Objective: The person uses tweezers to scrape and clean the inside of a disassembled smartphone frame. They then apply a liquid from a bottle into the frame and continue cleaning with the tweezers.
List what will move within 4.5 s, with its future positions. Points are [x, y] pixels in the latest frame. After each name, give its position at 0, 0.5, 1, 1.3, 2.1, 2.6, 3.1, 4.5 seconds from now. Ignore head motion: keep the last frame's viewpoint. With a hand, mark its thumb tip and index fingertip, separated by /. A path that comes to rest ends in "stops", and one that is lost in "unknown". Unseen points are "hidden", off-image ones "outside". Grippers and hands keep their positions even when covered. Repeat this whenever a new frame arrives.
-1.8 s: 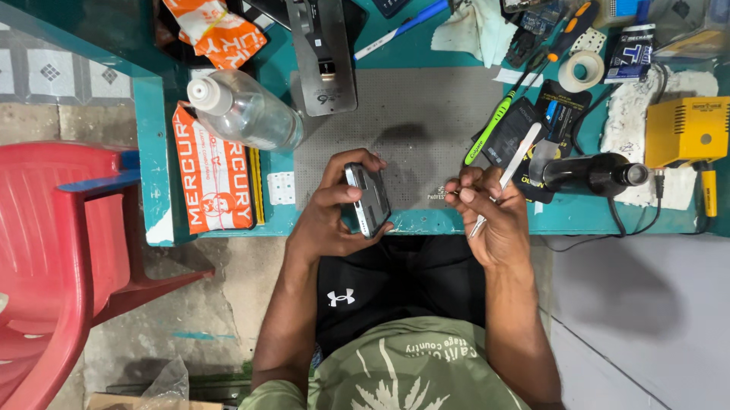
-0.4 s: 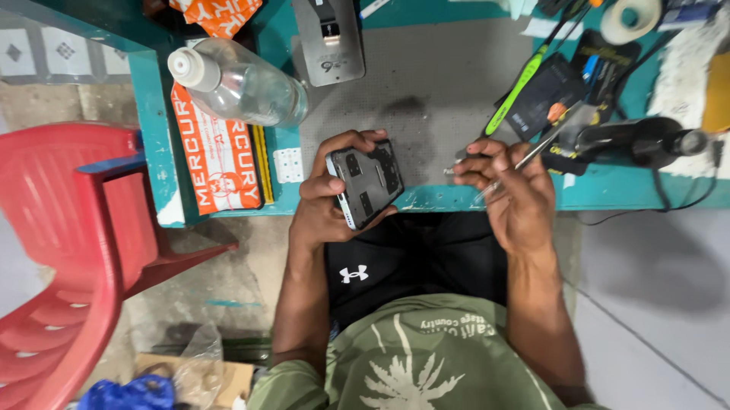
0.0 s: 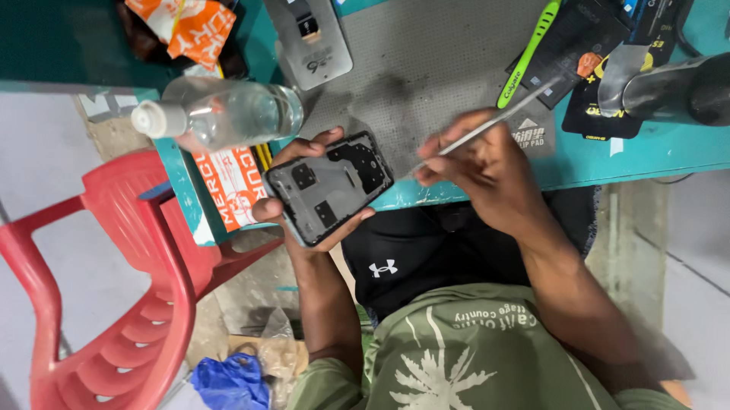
disassembled smartphone frame: [330, 188] [341, 177] [354, 177] [356, 182] [374, 190] [370, 201] stops
metal tweezers: [479, 130] [440, 104] [443, 108] [448, 107] [437, 114] [447, 108] [424, 122] [443, 121]
left hand: [373, 211]/[310, 156] [355, 208]/[330, 144] [313, 214]/[344, 150] [335, 219]/[346, 155] [340, 233]/[365, 168] [340, 252]/[360, 180] [328, 253]/[356, 186] [348, 244]/[361, 182]
right hand: [437, 161]/[452, 138] [408, 149]/[422, 124] [416, 154]/[430, 130] [419, 154]/[435, 130] [423, 158]/[434, 142] [423, 161]/[429, 156] [416, 165]/[430, 154] [428, 166]/[433, 162]

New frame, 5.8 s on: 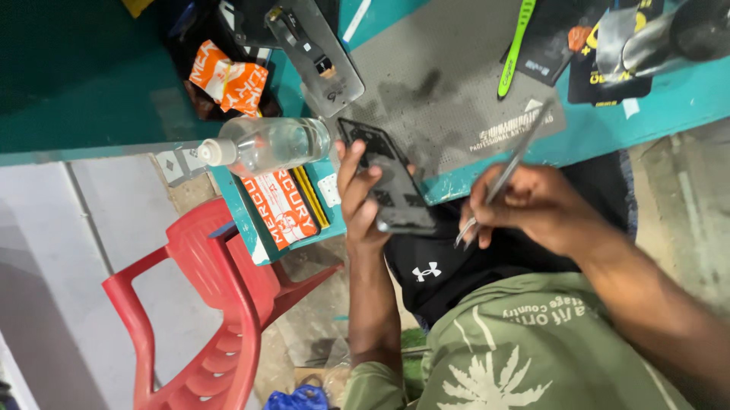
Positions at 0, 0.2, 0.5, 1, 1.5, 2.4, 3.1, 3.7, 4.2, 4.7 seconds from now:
disassembled smartphone frame: [388, 177] [397, 148] [407, 151] [404, 168] [405, 166] [391, 162] [391, 164] [397, 167] [392, 167] [396, 172]
metal tweezers: [504, 173] [507, 189] [496, 211] [485, 229] [483, 221] [505, 163] [399, 36] [383, 34] [387, 45] [394, 54]
left hand: [413, 174]/[373, 199] [416, 165]/[411, 169] [415, 168]/[432, 160] [425, 240]/[357, 113] [439, 239]/[373, 109] [432, 233]/[374, 137] [433, 236]/[378, 144] [431, 237]/[383, 153] [429, 229]/[380, 148] [431, 235]/[382, 153]
right hand: [485, 210]/[478, 202] [471, 225]/[467, 214] [455, 232]/[455, 220] [453, 250]/[453, 238] [458, 248]/[457, 236] [468, 185]/[461, 170] [387, 99]/[397, 83] [383, 93]/[386, 75] [398, 103]/[410, 98] [401, 114]/[412, 107]

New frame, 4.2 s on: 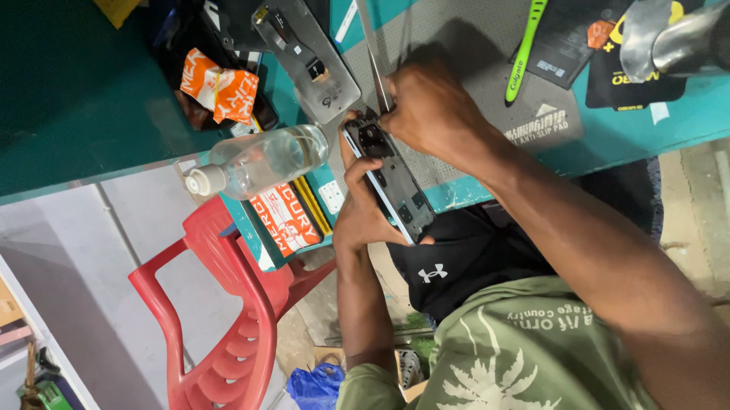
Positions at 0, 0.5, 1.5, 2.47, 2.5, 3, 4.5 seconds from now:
metal tweezers: [373, 57] [381, 65] [496, 147] [449, 107] [448, 107] [440, 85] [416, 63]
right hand: [389, 115]/[402, 108] [394, 124]/[405, 116] [438, 172]/[439, 153] [408, 126]/[407, 103] [407, 127]/[405, 104] [396, 107]/[399, 94] [385, 109]/[389, 99]

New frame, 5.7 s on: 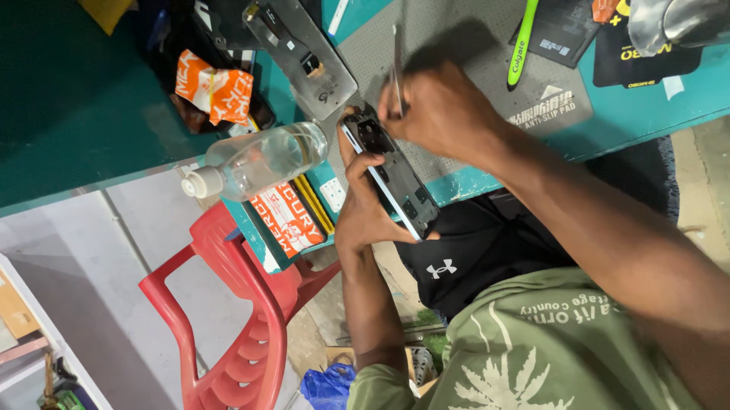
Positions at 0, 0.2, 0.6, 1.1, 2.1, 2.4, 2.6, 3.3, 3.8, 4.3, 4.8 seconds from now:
disassembled smartphone frame: [390, 173] [390, 174] [388, 175] [386, 170] [377, 155] [378, 148] [376, 139] [373, 139] [373, 141] [369, 137] [371, 160]
metal tweezers: [397, 71] [405, 80] [414, 94] [412, 86] [446, 133] [416, 84] [414, 70] [433, 118] [425, 95] [401, 66] [370, 48]
left hand: [433, 235]/[374, 157] [435, 236]/[375, 159] [433, 234]/[372, 160] [434, 230]/[373, 151] [431, 215]/[357, 138] [426, 208]/[361, 132] [425, 200]/[358, 118] [424, 196]/[354, 119] [423, 199]/[353, 124] [424, 197]/[352, 114] [425, 207]/[349, 135]
right hand: [389, 123]/[387, 114] [392, 129]/[387, 119] [399, 144]/[397, 134] [395, 137]/[395, 128] [420, 169]/[419, 161] [398, 135]/[400, 123] [398, 123]/[400, 116] [421, 163]/[422, 156] [414, 152]/[413, 143] [387, 118]/[387, 111] [356, 104]/[355, 94]

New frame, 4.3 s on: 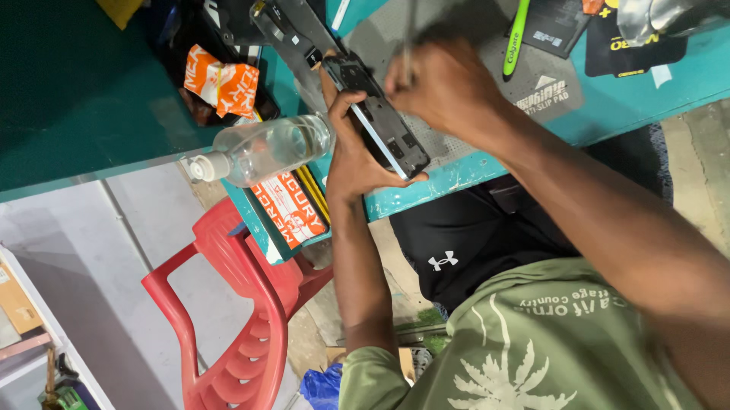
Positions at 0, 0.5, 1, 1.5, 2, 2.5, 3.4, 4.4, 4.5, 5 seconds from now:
disassembled smartphone frame: [375, 116] [377, 137] [380, 132] [376, 129] [376, 127] [374, 114] [370, 113] [354, 138] [336, 176] [352, 245]
metal tweezers: [408, 46] [373, 27] [354, 15] [365, 40] [394, 54] [362, 50] [344, 35] [368, 79] [326, 94] [326, 94]
green Colgate toothbrush: [521, 16] [521, 16] [521, 16] [521, 16] [521, 16] [521, 16] [521, 16] [521, 16] [521, 16] outside
left hand: [427, 176]/[360, 94] [428, 187]/[357, 110] [428, 189]/[361, 102] [428, 187]/[357, 105] [428, 186]/[361, 102] [423, 177]/[362, 86] [422, 177]/[356, 86] [394, 207]/[332, 105] [380, 255]/[298, 145] [402, 318]/[308, 228]
right hand: [394, 96]/[394, 90] [364, 82]/[363, 73] [361, 75]/[362, 68] [366, 86]/[362, 73] [398, 107]/[396, 94] [388, 80]/[381, 61] [387, 73]/[383, 49] [437, 104]/[453, 68] [451, 69]/[465, 45] outside

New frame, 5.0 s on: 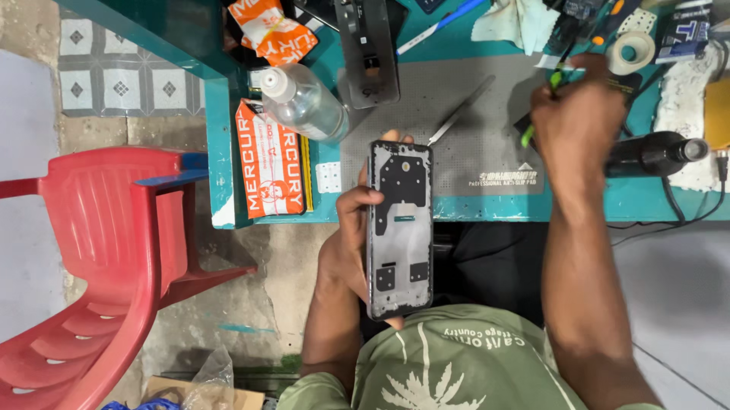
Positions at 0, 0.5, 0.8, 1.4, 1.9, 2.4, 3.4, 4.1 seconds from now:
disassembled smartphone frame: [400, 229] [404, 225] [405, 208] [416, 207] [427, 228] [428, 232] [422, 238] [400, 268]
green Colgate toothbrush: [552, 87] [510, 236] [500, 293] [493, 296] [484, 217] [487, 203] [484, 285] [541, 184]
left hand: [401, 310]/[381, 196] [418, 282]/[386, 207] [428, 295]/[387, 201] [447, 289]/[411, 217] [433, 317]/[416, 225] [428, 315]/[416, 226] [420, 318]/[412, 225] [365, 364]/[394, 245]
right hand: [549, 88]/[576, 58] [520, 239]/[514, 212] [497, 299]/[494, 265] [474, 286]/[470, 258] [466, 218]/[464, 187] [469, 205]/[462, 175] [465, 289]/[458, 260] [512, 192]/[485, 175]

